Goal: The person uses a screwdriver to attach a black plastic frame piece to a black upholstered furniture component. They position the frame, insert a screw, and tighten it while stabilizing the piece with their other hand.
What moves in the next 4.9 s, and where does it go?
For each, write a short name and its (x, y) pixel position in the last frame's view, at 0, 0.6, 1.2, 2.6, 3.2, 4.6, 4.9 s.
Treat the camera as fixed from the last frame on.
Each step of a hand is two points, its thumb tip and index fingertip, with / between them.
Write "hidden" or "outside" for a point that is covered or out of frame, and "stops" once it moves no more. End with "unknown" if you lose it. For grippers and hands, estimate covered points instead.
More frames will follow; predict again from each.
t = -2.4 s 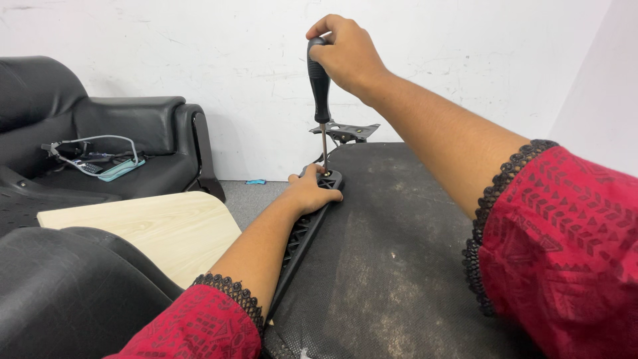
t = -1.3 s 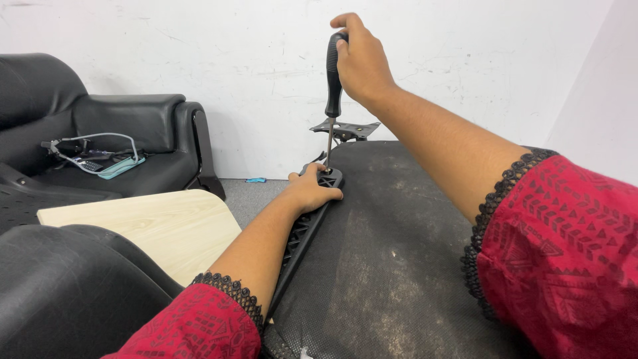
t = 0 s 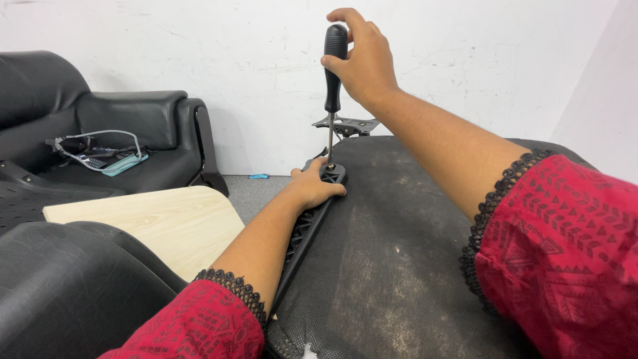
right hand: (326, 61)/(331, 21) (316, 61)/(323, 28) (315, 43)/(314, 26) (324, 52)/(328, 22) (313, 56)/(318, 29) (326, 60)/(323, 27) (331, 63)/(324, 27)

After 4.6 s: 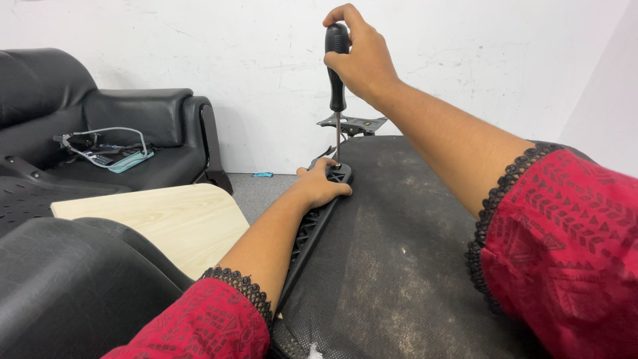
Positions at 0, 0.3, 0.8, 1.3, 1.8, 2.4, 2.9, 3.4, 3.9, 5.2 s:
right hand: (332, 58)/(329, 25) (337, 61)/(330, 25) (321, 48)/(332, 21) (328, 47)/(324, 21) (322, 46)/(330, 22) (331, 46)/(336, 21) (315, 57)/(317, 19) (320, 56)/(325, 30) (330, 53)/(323, 29) (326, 43)/(329, 27)

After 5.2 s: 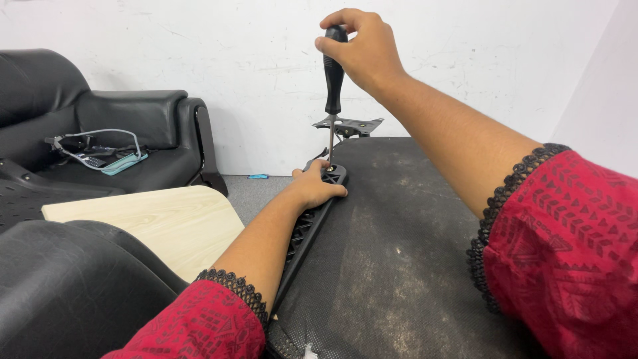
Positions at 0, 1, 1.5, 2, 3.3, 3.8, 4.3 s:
right hand: (322, 44)/(326, 28) (329, 48)/(322, 22) (321, 53)/(315, 25) (320, 43)/(322, 28) (321, 43)/(324, 27) (312, 49)/(319, 36) (318, 46)/(313, 33)

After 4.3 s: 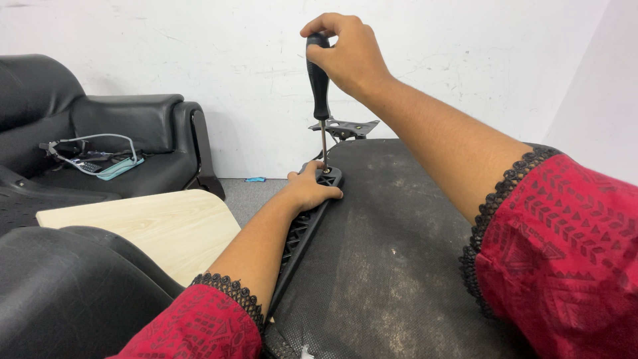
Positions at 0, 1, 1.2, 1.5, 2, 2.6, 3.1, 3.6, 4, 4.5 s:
black-handled screwdriver: (320, 98) (319, 95) (320, 95) (320, 96) (317, 97) (323, 96) (328, 97) (345, 99) (347, 101) (328, 96)
right hand: (312, 49)/(308, 36) (311, 42)/(304, 27) (307, 42)/(306, 37) (311, 46)/(309, 30) (302, 53)/(305, 38) (309, 52)/(310, 39) (317, 58)/(322, 43) (339, 58)/(347, 46) (337, 64)/(368, 35) (328, 67)/(324, 26)

